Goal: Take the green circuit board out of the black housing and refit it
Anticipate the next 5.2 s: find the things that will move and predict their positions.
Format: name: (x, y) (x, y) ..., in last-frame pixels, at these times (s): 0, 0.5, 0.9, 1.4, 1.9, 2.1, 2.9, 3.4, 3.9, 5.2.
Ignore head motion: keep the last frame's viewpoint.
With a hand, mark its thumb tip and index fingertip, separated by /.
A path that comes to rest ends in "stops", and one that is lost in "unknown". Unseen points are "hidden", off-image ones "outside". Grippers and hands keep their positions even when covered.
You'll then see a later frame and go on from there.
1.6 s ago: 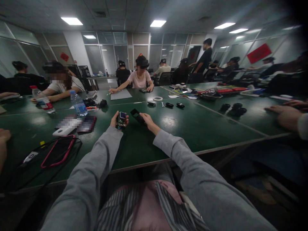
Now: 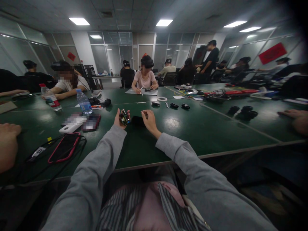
green circuit board: (124, 117) (130, 114) (133, 113) (133, 113) (133, 113) (134, 112) (136, 115) stops
right hand: (143, 113)/(141, 112) (130, 121)/(132, 111) (133, 118)/(135, 110) (133, 118)/(135, 111) (133, 120)/(135, 111) (134, 118)/(136, 111) (139, 112)/(135, 115) (141, 112)/(135, 117) stops

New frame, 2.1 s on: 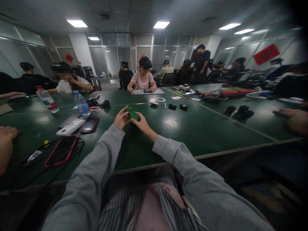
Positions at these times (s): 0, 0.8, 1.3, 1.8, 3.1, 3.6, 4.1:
right hand: (132, 119)/(134, 112) (138, 113)/(133, 116) (140, 113)/(133, 118) (140, 113)/(131, 118) (139, 113)/(133, 119) (137, 114)/(134, 117) (134, 117)/(135, 114)

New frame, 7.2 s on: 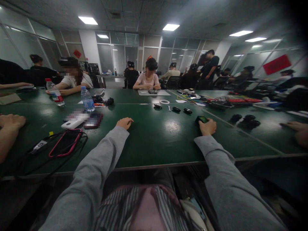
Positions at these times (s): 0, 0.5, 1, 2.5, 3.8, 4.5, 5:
green circuit board: (203, 119) (142, 119) (140, 120) (138, 122) (139, 121) (139, 121) (141, 118)
black housing: (201, 123) (142, 121) (139, 122) (138, 120) (139, 119) (139, 119) (141, 122)
left hand: (131, 123)/(133, 122) (131, 118)/(129, 114) (135, 120)/(133, 116) (135, 124)/(134, 117) (132, 122)/(130, 122) (135, 118)/(131, 114) (136, 119)/(136, 115)
right hand: (200, 122)/(208, 119) (144, 124)/(144, 116) (142, 126)/(142, 118) (143, 124)/(143, 117) (142, 124)/(144, 118) (144, 121)/(145, 116) (147, 117)/(146, 116)

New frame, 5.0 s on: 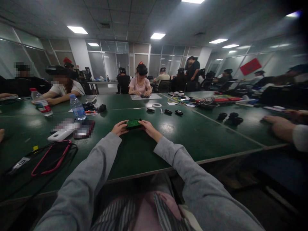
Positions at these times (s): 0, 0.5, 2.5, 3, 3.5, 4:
green circuit board: (133, 123) (132, 123) (123, 124) (125, 125) (124, 124) (122, 123)
black housing: (134, 126) (133, 127) (125, 126) (128, 127) (128, 120) (135, 119)
right hand: (139, 121)/(139, 121) (140, 120)/(139, 122) (126, 128)/(130, 115) (129, 124)/(130, 121) (131, 121)/(133, 113) (136, 117)/(134, 119)

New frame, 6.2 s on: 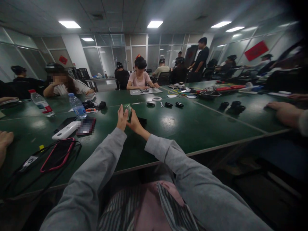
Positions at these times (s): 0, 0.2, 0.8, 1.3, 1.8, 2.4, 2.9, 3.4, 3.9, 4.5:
green circuit board: (127, 112) (136, 110) (147, 107) (137, 114) (175, 109) (198, 111) (199, 111) (198, 112) (196, 113) (143, 117)
black housing: (142, 123) (142, 123) (142, 123) (133, 123) (171, 118) (194, 117) (193, 116) (193, 117) (192, 118) (141, 119)
right hand: (124, 120)/(129, 107) (128, 113)/(133, 108) (142, 110)/(145, 107) (137, 120)/(137, 109) (174, 113)/(178, 103) (197, 111)/(202, 105) (197, 111)/(202, 106) (197, 112)/(200, 108) (194, 116)/(198, 111) (145, 121)/(144, 114)

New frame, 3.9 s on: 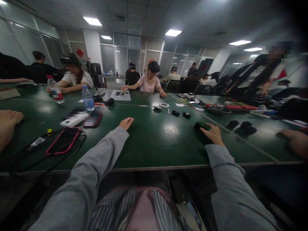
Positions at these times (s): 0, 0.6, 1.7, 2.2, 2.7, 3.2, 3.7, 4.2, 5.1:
green circuit board: (204, 126) (151, 120) (136, 119) (131, 122) (129, 121) (127, 120) (127, 120) (128, 121) (129, 121)
black housing: (201, 130) (152, 122) (143, 122) (137, 120) (143, 115) (140, 119) (140, 120) stops
left hand: (133, 120)/(134, 119) (133, 118)/(132, 116) (131, 112)/(133, 113) (131, 113)/(139, 118) unknown
right hand: (202, 129)/(206, 124) (151, 125)/(152, 117) (140, 119)/(142, 117) (133, 123)/(136, 117) (139, 118)/(143, 113) (138, 119)/(140, 117) stops

